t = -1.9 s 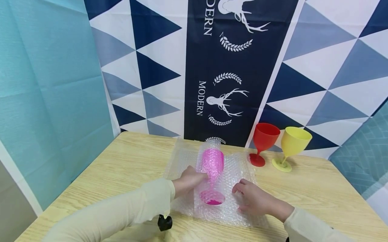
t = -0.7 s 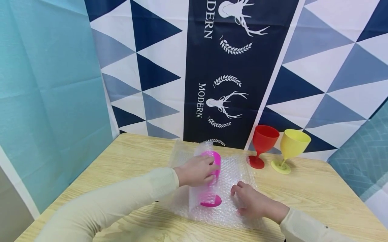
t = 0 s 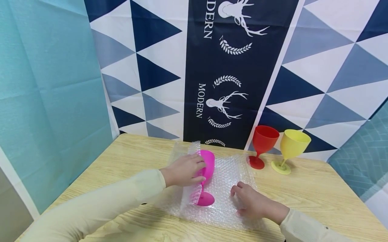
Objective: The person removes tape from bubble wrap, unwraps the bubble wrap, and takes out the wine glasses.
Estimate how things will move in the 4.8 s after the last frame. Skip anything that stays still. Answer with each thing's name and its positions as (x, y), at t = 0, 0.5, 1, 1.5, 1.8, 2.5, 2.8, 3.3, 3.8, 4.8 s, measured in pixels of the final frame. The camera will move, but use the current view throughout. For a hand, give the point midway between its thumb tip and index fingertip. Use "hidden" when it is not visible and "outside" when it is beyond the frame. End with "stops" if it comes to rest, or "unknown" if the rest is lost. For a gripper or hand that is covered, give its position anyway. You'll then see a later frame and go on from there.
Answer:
clear bubble wrap sheet: (216, 188) (213, 188) (207, 188) stops
left hand: (211, 174) (194, 173) (176, 173) (170, 178) (171, 185) (173, 193) (175, 194) stops
right hand: (241, 206) (241, 206) (241, 206) (241, 206) (241, 206) (240, 205) (240, 205) (241, 205) (241, 205) (241, 195)

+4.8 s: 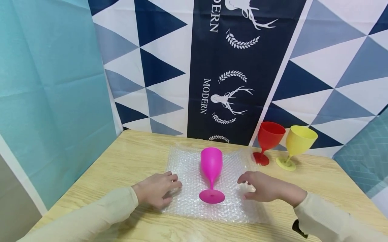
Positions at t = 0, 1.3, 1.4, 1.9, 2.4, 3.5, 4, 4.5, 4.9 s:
pink plastic wine glass: (212, 173) (212, 173) (212, 173) (212, 175) (211, 175) (216, 171) (228, 167) (247, 159) (266, 156)
right hand: (247, 192) (225, 155) (223, 153) (214, 153) (213, 154) (219, 150) (230, 143) (252, 136) (276, 134)

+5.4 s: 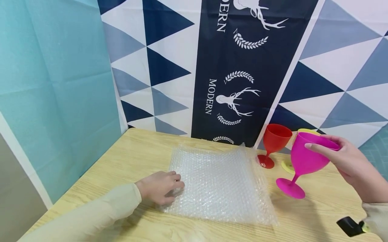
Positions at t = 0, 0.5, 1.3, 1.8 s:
pink plastic wine glass: (304, 162) (312, 167) (298, 163) (298, 162)
right hand: (322, 140) (331, 150) (314, 148) unknown

